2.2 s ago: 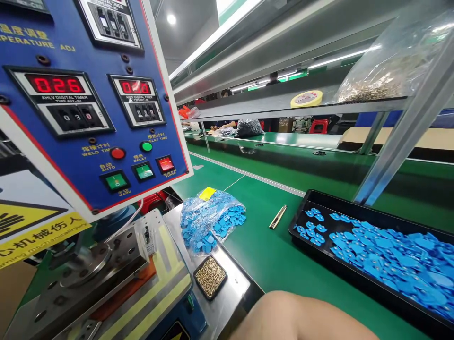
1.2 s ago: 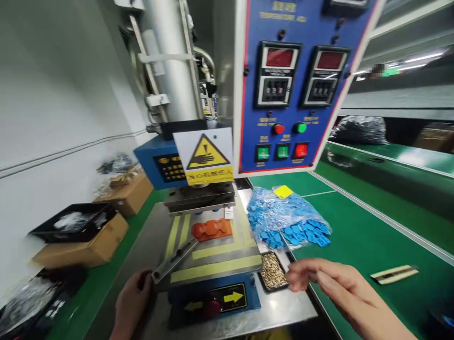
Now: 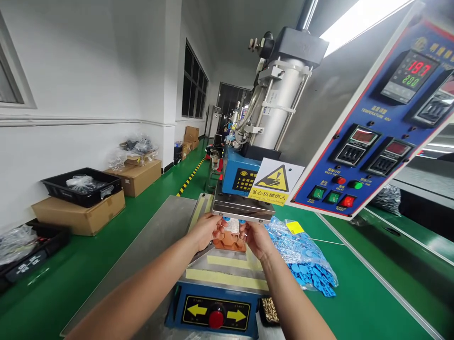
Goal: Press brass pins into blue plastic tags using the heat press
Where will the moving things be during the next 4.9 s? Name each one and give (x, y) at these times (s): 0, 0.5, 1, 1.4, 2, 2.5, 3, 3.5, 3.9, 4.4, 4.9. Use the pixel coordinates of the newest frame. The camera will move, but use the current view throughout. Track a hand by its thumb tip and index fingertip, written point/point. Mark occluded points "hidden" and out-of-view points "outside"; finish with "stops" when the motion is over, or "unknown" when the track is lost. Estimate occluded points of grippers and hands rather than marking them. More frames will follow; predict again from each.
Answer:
blue plastic tag: (226, 219) (226, 219) (224, 227) (222, 234) (221, 239) (295, 315) hidden hidden hidden hidden hidden
blue plastic tag: (243, 222) (242, 222) (244, 224) (242, 224) (240, 224) (333, 309) hidden hidden hidden hidden hidden
blue plastic tag: hidden hidden hidden hidden hidden hidden hidden hidden hidden (312, 325) outside
right hand: (242, 221)/(242, 225) (243, 221)/(242, 226) (243, 222)/(243, 226) (243, 223)/(242, 225) (241, 223)/(240, 228) (337, 304)/(342, 328) outside (321, 288)/(317, 284) (323, 300)/(316, 291) (344, 331)/(327, 321) (324, 320)/(320, 318)

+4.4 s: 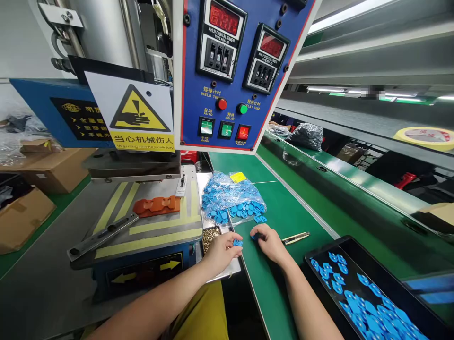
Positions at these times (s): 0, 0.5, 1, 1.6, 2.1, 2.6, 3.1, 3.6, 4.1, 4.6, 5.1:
blue plastic tag: (238, 244) (186, 287) (142, 207) (155, 202) stops
blue plastic tag: (257, 236) hidden hidden (167, 200) stops
left hand: (242, 248)/(242, 241) (186, 303)/(192, 291) (137, 214)/(139, 208) (150, 202)/(153, 197) (147, 202)/(153, 200) stops
right hand: (262, 238)/(252, 236) (250, 236)/(249, 236) (195, 216)/(191, 213) (160, 201)/(155, 201) (162, 203)/(154, 198) (163, 205)/(153, 197) (162, 201)/(155, 198) (161, 200)/(156, 199) (159, 200)/(152, 199) (161, 199)/(158, 193) (158, 199)/(155, 199)

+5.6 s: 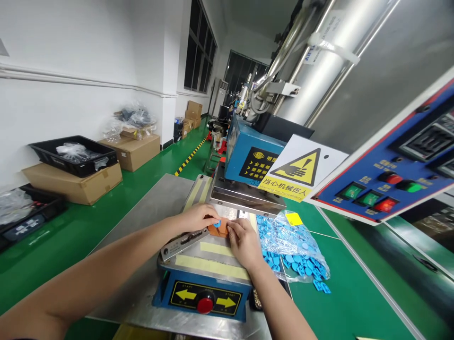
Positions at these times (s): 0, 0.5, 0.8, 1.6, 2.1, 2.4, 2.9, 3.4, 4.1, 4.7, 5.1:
small brass pin: hidden hidden hidden hidden hidden hidden hidden hidden hidden (241, 318) (229, 315)
left hand: (219, 221)/(222, 223) (219, 223)/(222, 222) (219, 223)/(222, 223) (219, 223)/(222, 222) (219, 224)/(221, 223) (219, 228)/(223, 219) (271, 330)/(275, 317) (265, 291)/(265, 287) (269, 327)/(273, 321) (239, 319)/(242, 320) (225, 314)/(227, 321)
right hand: (231, 228)/(226, 224) (235, 228)/(228, 225) (234, 227)/(227, 226) (233, 227)/(226, 222) (235, 230)/(229, 220) (245, 227)/(240, 221) (274, 292)/(268, 292) (275, 291)/(268, 291) (271, 289)/(266, 292) (276, 288)/(274, 292) (284, 291)/(285, 284)

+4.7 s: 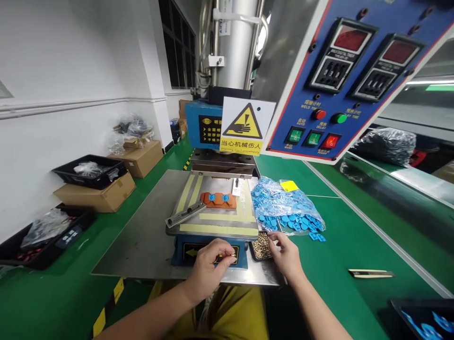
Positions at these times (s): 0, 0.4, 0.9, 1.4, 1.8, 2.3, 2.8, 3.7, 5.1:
small brass pin: (233, 256) (222, 254) (202, 237) (202, 198) (208, 194) (212, 194) (212, 195) hidden hidden
small brass pin: (268, 236) (267, 229) (235, 213) (224, 195) (222, 194) (223, 194) (224, 195) hidden hidden
left hand: (232, 257)/(234, 257) (219, 253)/(221, 258) (198, 238)/(204, 240) (199, 197)/(204, 201) (206, 192)/(210, 195) (210, 192)/(214, 195) (211, 192)/(215, 196) (264, 262)/(268, 264) (266, 244)/(271, 247)
right hand: (269, 239)/(269, 243) (269, 234)/(271, 230) (237, 214)/(237, 210) (227, 195)/(224, 196) (226, 195)/(222, 195) (227, 196)/(221, 195) (229, 199)/(222, 196) (271, 248)/(270, 247) (282, 240)/(279, 242)

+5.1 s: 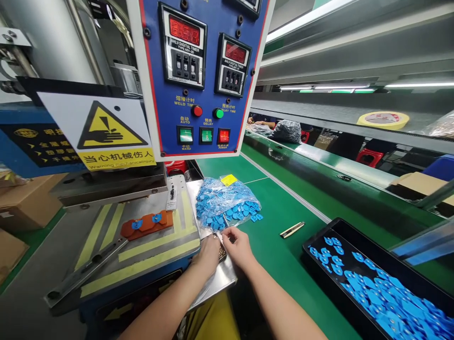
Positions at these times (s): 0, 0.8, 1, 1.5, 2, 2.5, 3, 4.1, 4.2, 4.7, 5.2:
small brass pin: hidden (193, 258) (165, 261) (131, 282) (125, 288) (112, 279) (124, 221) (137, 220) (136, 220) (136, 219) hidden
small brass pin: (223, 234) (228, 225) (228, 225) (153, 215) (151, 212) (150, 212) (158, 209) (160, 209) (160, 210) (160, 210) hidden
left hand: (214, 246)/(221, 245) (192, 260)/(194, 262) (164, 262)/(170, 268) (127, 282)/(139, 290) (121, 287)/(130, 296) (106, 283)/(111, 290) (121, 224)/(127, 229) (134, 219)/(139, 224) (134, 219)/(139, 224) (130, 223)/(140, 222) (40, 279)/(49, 271)
right hand: (225, 235)/(223, 239) (228, 227)/(227, 224) (227, 227)/(229, 224) (155, 216)/(156, 217) (152, 211)/(149, 215) (157, 211)/(145, 216) (165, 209)/(155, 210) (170, 208)/(159, 211) (170, 208)/(159, 211) (170, 208)/(160, 211) (199, 206)/(197, 204)

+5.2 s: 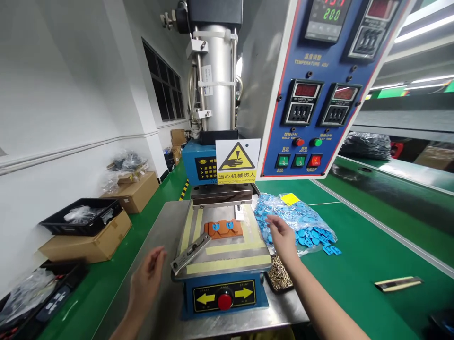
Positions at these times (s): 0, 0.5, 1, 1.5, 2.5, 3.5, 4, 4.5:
left hand: (168, 254)/(167, 249) (177, 294)/(173, 285) (166, 261)/(163, 258) (164, 257)/(160, 256) (170, 257)/(168, 256) (173, 258)/(171, 257) stops
right hand: (269, 225)/(265, 221) (268, 283)/(267, 284) (298, 266)/(294, 263) (346, 268)/(340, 268) (328, 269)/(325, 271) (325, 272)/(323, 273) stops

